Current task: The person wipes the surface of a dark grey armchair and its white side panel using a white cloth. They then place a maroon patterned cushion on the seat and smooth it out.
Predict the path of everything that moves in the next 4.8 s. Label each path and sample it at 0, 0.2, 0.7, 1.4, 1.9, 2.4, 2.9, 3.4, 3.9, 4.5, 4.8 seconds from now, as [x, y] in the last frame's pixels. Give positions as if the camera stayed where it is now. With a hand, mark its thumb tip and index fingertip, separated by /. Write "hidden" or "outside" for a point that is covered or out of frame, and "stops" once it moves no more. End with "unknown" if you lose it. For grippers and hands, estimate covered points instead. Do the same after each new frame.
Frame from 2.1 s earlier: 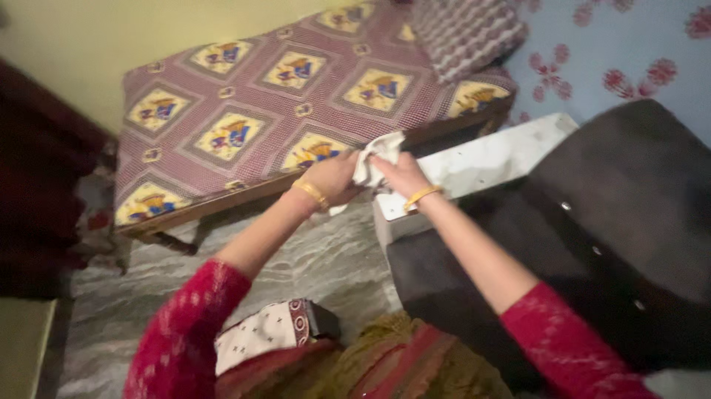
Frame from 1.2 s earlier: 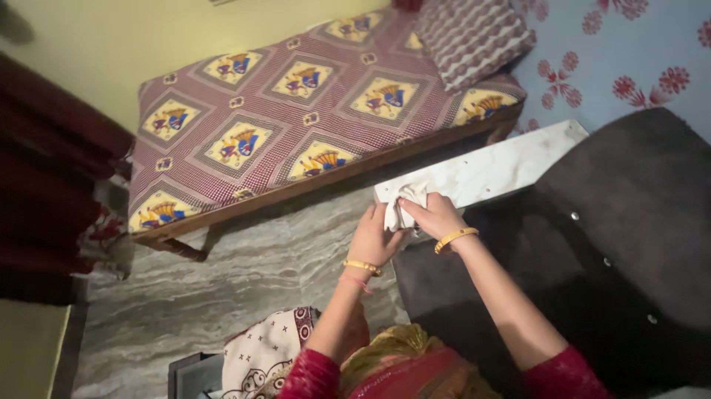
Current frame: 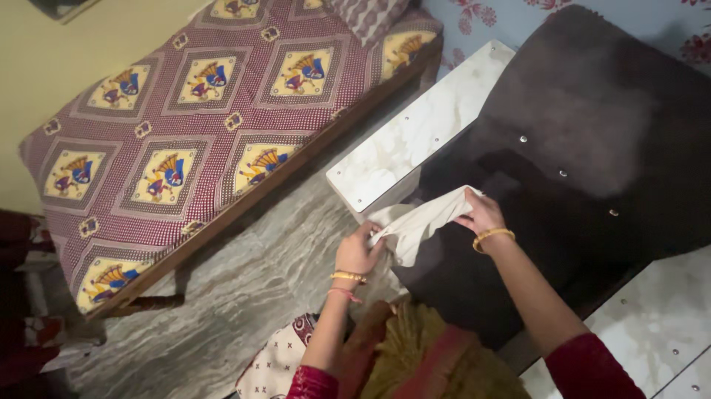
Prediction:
white cloth: [420, 223] [434, 229] [458, 256] [458, 246] [437, 225] [427, 239] [429, 240] [520, 248] [479, 265] [482, 233] [483, 215]
left hand: [385, 239]/[378, 230] [379, 235]/[373, 225] [405, 258]/[394, 242] [417, 238]/[416, 218] [432, 227]/[432, 204] [419, 241]/[425, 229] [420, 243]/[434, 231] [514, 249]/[526, 242] [465, 264]/[480, 261] [440, 227]/[444, 203] [440, 223]/[442, 203]
right hand: [469, 191]/[462, 193] [483, 185]/[474, 193] [525, 249]/[526, 243] [468, 268]/[494, 253] [449, 240]/[459, 225] [428, 263]/[443, 253] [422, 255]/[437, 247] [526, 257]/[543, 257] [474, 280]/[488, 277] [468, 237]/[495, 242] [480, 209]/[498, 214]

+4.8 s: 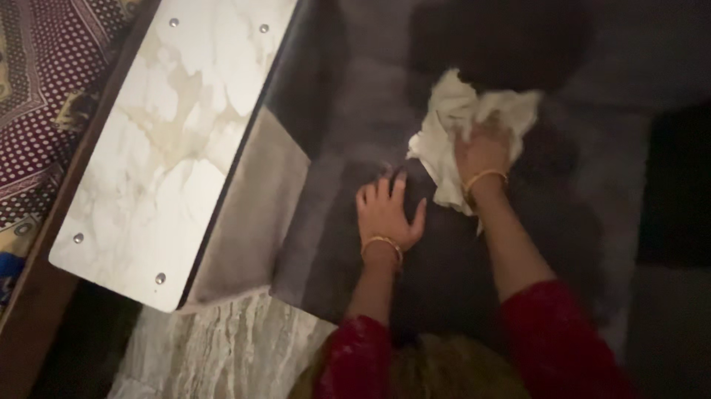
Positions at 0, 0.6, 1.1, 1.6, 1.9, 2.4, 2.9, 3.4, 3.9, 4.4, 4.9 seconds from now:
white cloth: [469, 135] [430, 98] [361, 99] [369, 126] [376, 159] [422, 210] [643, 233] [475, 279] [512, 270] [462, 231] [342, 176]
left hand: [424, 202]/[400, 168] [411, 190]/[377, 154] [408, 200]/[379, 159] [417, 206]/[385, 167] [422, 214]/[396, 186] [436, 271]/[427, 234] [527, 269]/[508, 233] [463, 275]/[448, 247] [462, 278]/[438, 258] [378, 254]/[365, 247] [324, 280]/[326, 278]
right hand: [459, 129]/[489, 115] [406, 90]/[455, 78] [342, 107]/[331, 80] [345, 124]/[352, 120] [355, 165]/[351, 166] [417, 204]/[406, 201] [675, 259]/[676, 264] [477, 331]/[477, 323] [478, 303]/[481, 295] [434, 231]/[456, 211] [323, 211]/[334, 198]

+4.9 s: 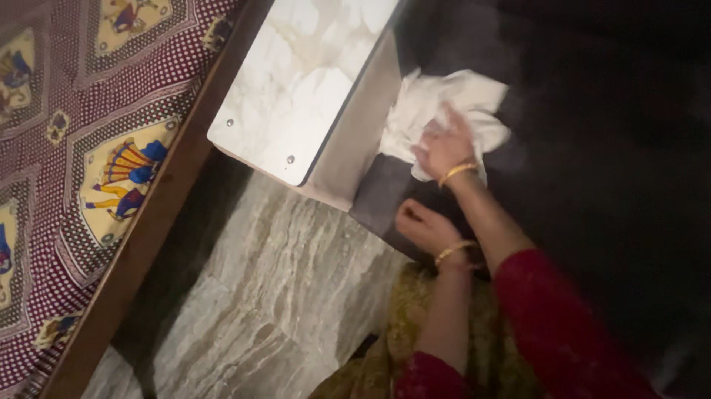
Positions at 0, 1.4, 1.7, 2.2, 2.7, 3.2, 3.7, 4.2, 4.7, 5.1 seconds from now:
white cloth: [442, 120] [620, 90] [559, 132] outside [576, 255] [566, 274] [552, 279] [608, 272] outside outside
left hand: [411, 200]/[410, 202] [478, 184]/[470, 178] [477, 185]/[470, 174] [505, 201]/[503, 191] [524, 220]/[528, 211] [561, 253]/[563, 246] [551, 290]/[535, 279] [588, 255]/[570, 242] [592, 220]/[580, 218] [596, 210]/[589, 212]
right hand: [418, 147]/[429, 139] [620, 111]/[641, 100] [532, 189]/[540, 170] [692, 235]/[706, 239] [601, 294]/[616, 281] [589, 329]/[602, 311] [528, 334]/[532, 312] [568, 308]/[581, 288] [660, 235]/[670, 217] outside

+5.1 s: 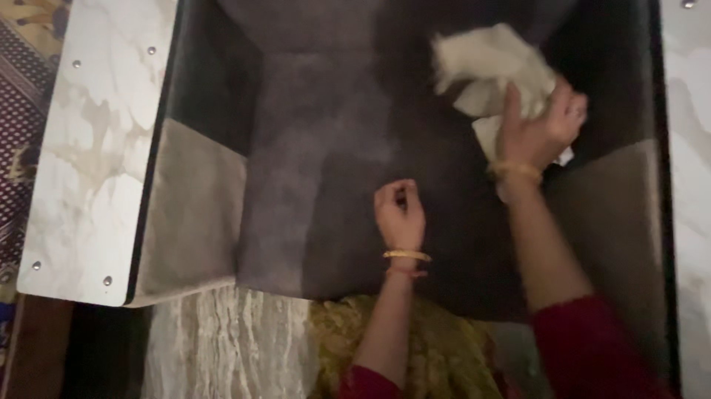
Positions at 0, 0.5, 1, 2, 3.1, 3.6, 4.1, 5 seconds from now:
white cloth: [502, 89] [446, 135] [526, 86] [393, 85] [289, 145] [269, 128] [244, 146] [513, 185]
left hand: [409, 185]/[409, 187] [398, 177]/[393, 177] [384, 174]/[387, 178] [328, 174]/[339, 171] [252, 214]/[266, 208] [252, 217]/[262, 211] [259, 192]/[214, 215] [519, 213]/[523, 177]
right hand: [509, 98]/[541, 95] [422, 151]/[416, 142] [522, 96]/[539, 104] [369, 103]/[373, 96] [287, 171]/[260, 169] [259, 156]/[246, 147] [254, 153]/[242, 147] [584, 149]/[576, 148]

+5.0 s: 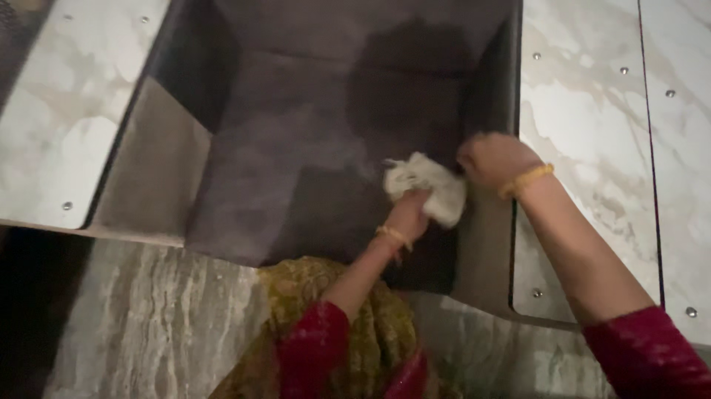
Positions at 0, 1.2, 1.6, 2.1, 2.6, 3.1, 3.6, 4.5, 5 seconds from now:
white cloth: [427, 187] [481, 264] [504, 314] [518, 350] [585, 365] [480, 254] [442, 108] [397, 121] [348, 118]
left hand: [429, 209]/[435, 183] [499, 284]/[499, 256] [493, 349]/[510, 320] [498, 364]/[517, 359] [559, 369]/[589, 353] [458, 243]/[473, 225] [441, 131]/[456, 103] [393, 129]/[394, 118] [334, 141]/[324, 132]
right hand: [461, 160]/[461, 161] [512, 293]/[517, 277] [530, 370]/[537, 347] [517, 371]/[541, 350] [564, 379]/[598, 363] [489, 290]/[518, 262] [452, 113]/[468, 105] [411, 140]/[411, 123] [343, 138]/[351, 137]

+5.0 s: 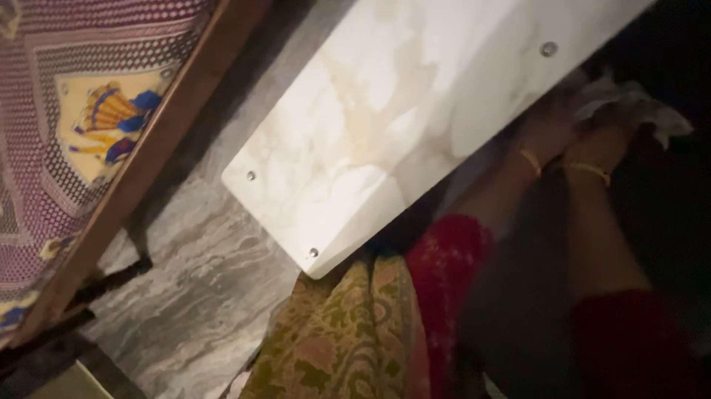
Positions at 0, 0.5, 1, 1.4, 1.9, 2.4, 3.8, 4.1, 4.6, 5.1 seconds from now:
white cloth: [620, 109] [446, 134] [359, 267] [366, 265] [412, 198] [419, 266] [596, 290] outside hidden hidden
left hand: [564, 125]/[568, 98] [431, 181]/[423, 161] [337, 288]/[331, 267] [332, 302]/[326, 268] [383, 223]/[386, 204] [397, 248]/[392, 238] [496, 271]/[484, 234] outside/[511, 335] unknown
right hand: [578, 122]/[588, 127] [432, 176]/[438, 157] [383, 258]/[391, 248] [399, 252]/[402, 240] [430, 223]/[415, 199] [458, 286]/[452, 274] outside unknown

